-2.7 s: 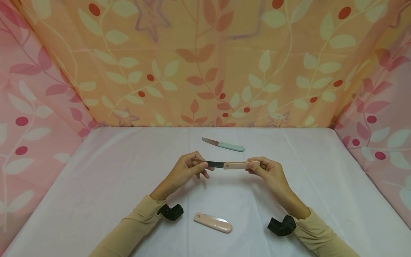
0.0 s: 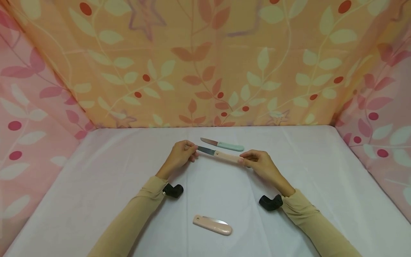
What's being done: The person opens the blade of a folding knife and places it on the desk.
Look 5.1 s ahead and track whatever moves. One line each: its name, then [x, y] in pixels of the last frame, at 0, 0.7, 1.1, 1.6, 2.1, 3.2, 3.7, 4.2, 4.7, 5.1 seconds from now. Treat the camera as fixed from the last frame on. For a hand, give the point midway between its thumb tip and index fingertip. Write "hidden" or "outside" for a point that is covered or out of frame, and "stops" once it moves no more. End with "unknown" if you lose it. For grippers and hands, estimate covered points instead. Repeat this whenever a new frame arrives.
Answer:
left hand: [196, 148] [196, 149] [196, 148] [196, 149] [197, 152] [204, 172] [209, 186] [210, 204] [208, 217] [207, 224]
right hand: [239, 159] [238, 158] [238, 157] [239, 156] [240, 158] [231, 184] [229, 198] [227, 217] [224, 231] [225, 231]

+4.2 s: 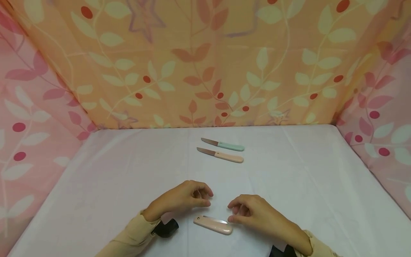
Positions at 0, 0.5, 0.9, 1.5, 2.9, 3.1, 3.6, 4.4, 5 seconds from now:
pale pink folding knife: [213, 225] [213, 225] [214, 224] [214, 224] [214, 212] [215, 211] [215, 207] [214, 213] [215, 220]
left hand: [210, 203] [208, 216] [207, 223] [208, 224] [213, 210] [212, 206] [210, 200] [216, 204] [217, 210]
right hand: [227, 216] [224, 230] [225, 230] [225, 227] [227, 213] [227, 211] [228, 208] [225, 212] [225, 218]

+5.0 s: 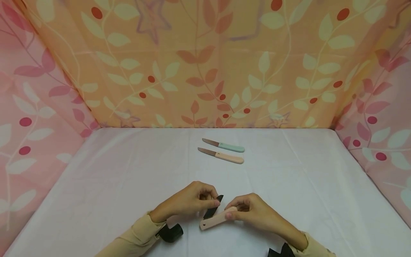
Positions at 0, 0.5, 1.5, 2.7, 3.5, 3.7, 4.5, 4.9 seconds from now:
pale pink folding knife: [215, 218] [216, 213] [220, 201] [224, 190] [223, 193] [222, 196] [225, 191] [227, 187]
left hand: [218, 208] [214, 199] [208, 185] [202, 179] [206, 180] stops
right hand: [225, 216] [226, 209] [234, 196] [240, 187] [237, 192] [235, 195] [238, 191] [241, 186]

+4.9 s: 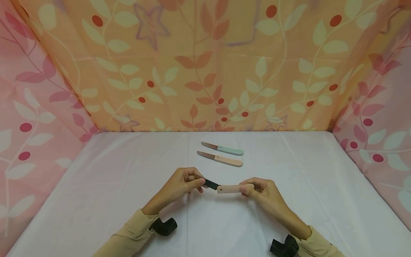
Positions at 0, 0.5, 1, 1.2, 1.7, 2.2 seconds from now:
pale pink folding knife: [226, 189] [228, 185] [226, 185] [224, 185] [221, 185] [218, 176]
left hand: [204, 184] [204, 187] [203, 186] [201, 184] [195, 179] [192, 169]
right hand: [239, 188] [243, 184] [241, 185] [238, 187] [239, 188] [237, 178]

